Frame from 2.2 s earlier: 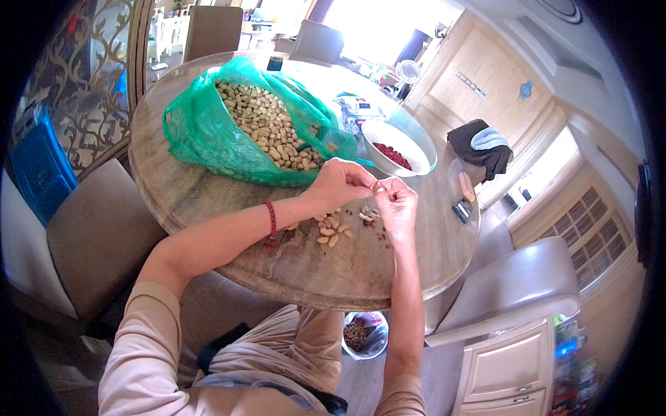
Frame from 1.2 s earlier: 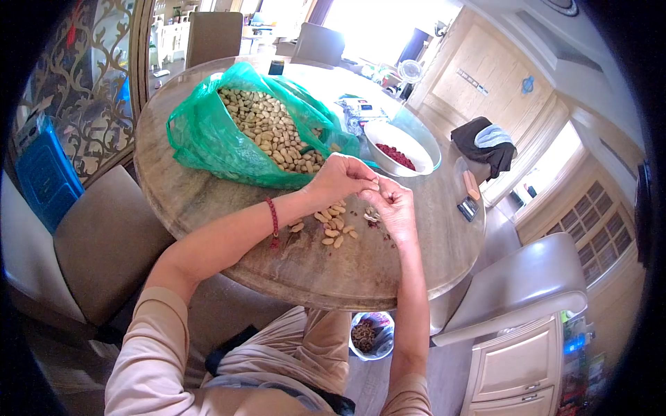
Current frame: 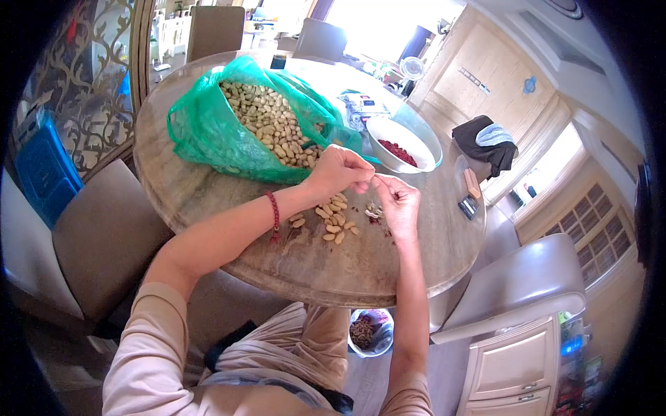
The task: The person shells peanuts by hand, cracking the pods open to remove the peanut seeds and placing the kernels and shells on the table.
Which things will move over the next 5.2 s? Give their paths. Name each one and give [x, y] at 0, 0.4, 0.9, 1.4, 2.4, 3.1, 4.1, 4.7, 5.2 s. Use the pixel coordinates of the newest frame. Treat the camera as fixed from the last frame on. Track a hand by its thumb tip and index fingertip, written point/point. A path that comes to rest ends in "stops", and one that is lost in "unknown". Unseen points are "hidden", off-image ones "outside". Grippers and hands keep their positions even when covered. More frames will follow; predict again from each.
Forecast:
left hand: [372, 172]/[372, 173] [371, 178]/[370, 179] [366, 178]/[366, 179] [364, 187]/[363, 188] [368, 182]/[374, 185] [368, 175]/[374, 174] [362, 187]/[368, 180] [367, 191]/[371, 186] [352, 169]/[353, 164]
right hand: [376, 181]/[376, 177] [374, 184]/[374, 184] [373, 183]/[373, 186] [367, 192]/[365, 196] [375, 188]/[373, 191] [382, 197]/[381, 191] [405, 176]/[398, 183] [421, 133]/[415, 136] [386, 176]/[384, 176]

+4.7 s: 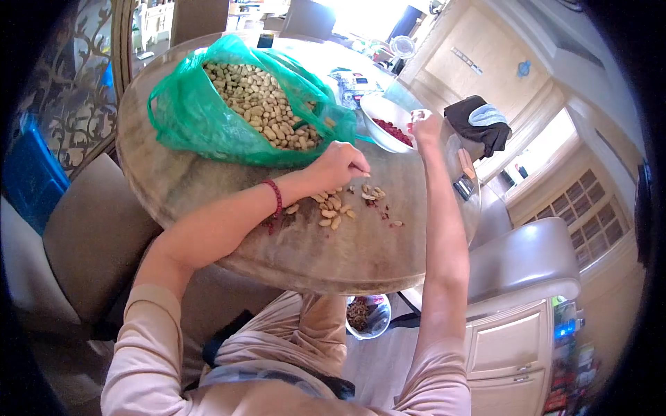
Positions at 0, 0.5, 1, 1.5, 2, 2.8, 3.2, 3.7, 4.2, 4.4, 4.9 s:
peanut pod: hidden hidden [339, 181] [357, 171] [373, 171] [374, 173] [372, 175] [370, 172] [372, 170] stops
left hand: [363, 173]/[367, 167] [347, 150]/[348, 145] [337, 178]/[341, 173] [357, 171]/[353, 171] [371, 168]/[371, 169] [369, 177]/[380, 169] [369, 186]/[379, 172] [369, 178]/[374, 171] [370, 176]/[374, 167] [371, 177]/[376, 166] [375, 174]/[383, 164]
right hand: [417, 112]/[411, 115] [383, 157]/[381, 157] [351, 191]/[350, 186] [376, 190]/[377, 184] [375, 175]/[376, 165] [373, 175]/[373, 171] [372, 175]/[376, 184] [371, 173]/[369, 179] [378, 170]/[370, 174] stops

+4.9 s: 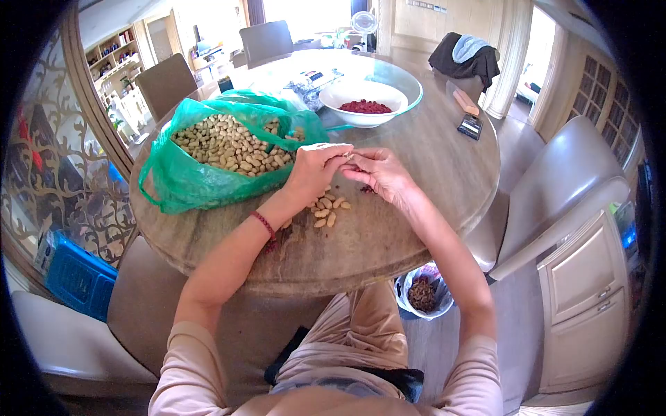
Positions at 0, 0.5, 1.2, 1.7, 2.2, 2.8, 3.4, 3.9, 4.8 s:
peanut pod: [346, 205] [346, 205] [344, 206] [344, 169] [348, 159] [342, 159] [345, 160] [347, 159] [348, 166]
left hand: [346, 158]/[349, 145] [332, 165]/[336, 150] [343, 206]/[342, 198] [337, 173]/[337, 167] [340, 162]/[341, 158] [338, 163]/[332, 162] [341, 164]/[338, 160] [339, 155]/[341, 154] [342, 165]/[347, 164]
right hand: [354, 152]/[345, 156] [364, 161]/[363, 164] [362, 164]/[360, 163] [348, 167]/[350, 171] [348, 164]/[348, 161] [342, 173]/[339, 153] [349, 160]/[348, 161] [351, 158]/[348, 161] [355, 162]/[351, 163]

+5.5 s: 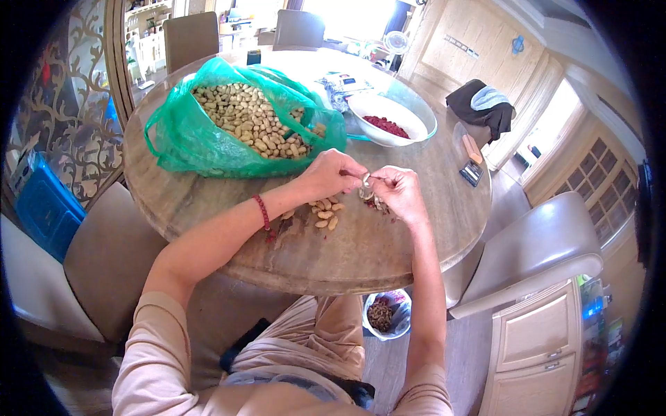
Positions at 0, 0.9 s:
left hand: [359, 183]/[363, 177] [345, 173]/[345, 168]
right hand: [374, 182]/[370, 181] [348, 208]/[346, 199]

